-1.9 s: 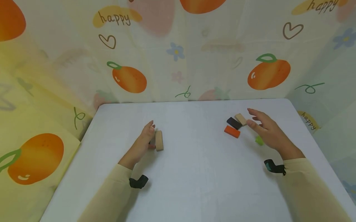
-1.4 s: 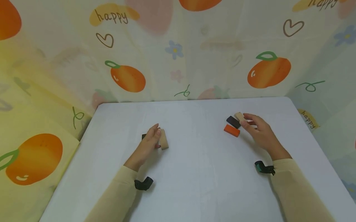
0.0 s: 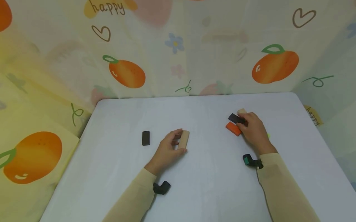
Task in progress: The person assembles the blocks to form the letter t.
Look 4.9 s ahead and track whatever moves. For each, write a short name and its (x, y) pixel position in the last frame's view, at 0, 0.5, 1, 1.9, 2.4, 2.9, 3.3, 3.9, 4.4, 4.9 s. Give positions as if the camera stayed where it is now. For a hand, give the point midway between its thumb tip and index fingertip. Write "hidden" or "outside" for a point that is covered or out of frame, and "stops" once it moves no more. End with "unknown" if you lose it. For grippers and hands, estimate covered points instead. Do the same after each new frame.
long light wooden block: (184, 140) (187, 141) (188, 143) (194, 149) (195, 147) stops
dark brown block: (236, 119) (236, 120) (237, 121) (226, 123) (210, 131) (206, 133) stops
left hand: (181, 139) (181, 142) (182, 144) (191, 152) (193, 152) (195, 152) (195, 152) (195, 153) (196, 152) (194, 147)
right hand: (234, 119) (233, 121) (234, 122) (223, 124) (208, 132) (202, 133) stops

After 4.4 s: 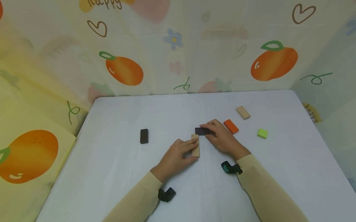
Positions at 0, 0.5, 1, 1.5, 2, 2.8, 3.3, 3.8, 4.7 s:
dark brown block: (144, 136) (144, 136) (144, 136) (144, 136) (144, 136) (144, 137) (143, 133) (142, 132) (151, 131)
left hand: (195, 150) (192, 145) (174, 131) (157, 123) (136, 118) (139, 122) (142, 127) (142, 128) (151, 130)

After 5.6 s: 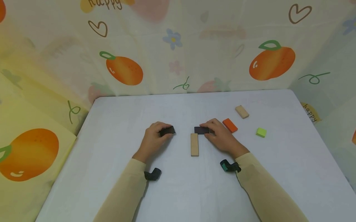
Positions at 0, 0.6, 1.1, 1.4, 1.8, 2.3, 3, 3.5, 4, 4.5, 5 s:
dark brown block: (168, 131) (180, 129) (184, 130) (185, 130) stops
left hand: (168, 130) (180, 129) (184, 129) (182, 129) (184, 129) (185, 130) (194, 140) stops
right hand: (199, 130) (199, 130) (199, 129) (199, 129) (199, 130) (199, 129) (199, 129) (202, 126) (212, 116) (231, 103) (246, 101)

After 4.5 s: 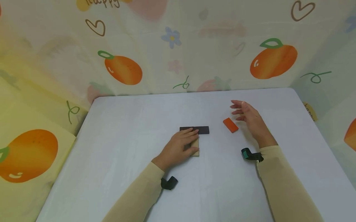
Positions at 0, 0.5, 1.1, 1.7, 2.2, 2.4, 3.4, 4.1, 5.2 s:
short light wooden block: (243, 111) (243, 111) (240, 111) (239, 113) (235, 112) (233, 112) (208, 117) (200, 118) (194, 120)
right hand: (231, 103) (246, 100) (236, 110) (235, 112) (232, 112) (230, 112) (205, 116) (198, 116) (192, 118)

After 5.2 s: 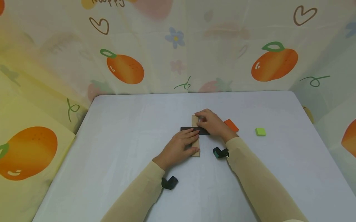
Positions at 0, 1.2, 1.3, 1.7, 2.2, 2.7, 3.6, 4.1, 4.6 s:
right hand: (193, 118) (200, 108) (202, 107) (215, 107) (233, 110) (254, 113) (257, 125) (255, 130) (255, 130)

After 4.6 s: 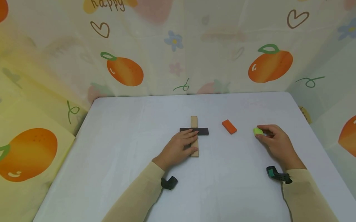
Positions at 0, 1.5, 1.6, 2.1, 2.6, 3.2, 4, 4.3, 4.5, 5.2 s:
small lime green block: (258, 131) (252, 131) (250, 132) (237, 136) (224, 144) (211, 154) (202, 161) (202, 161) (202, 161) (199, 162)
right hand: (253, 130) (247, 130) (245, 131) (232, 137) (219, 144) (205, 154) (198, 161) (197, 161) (201, 159) (198, 162)

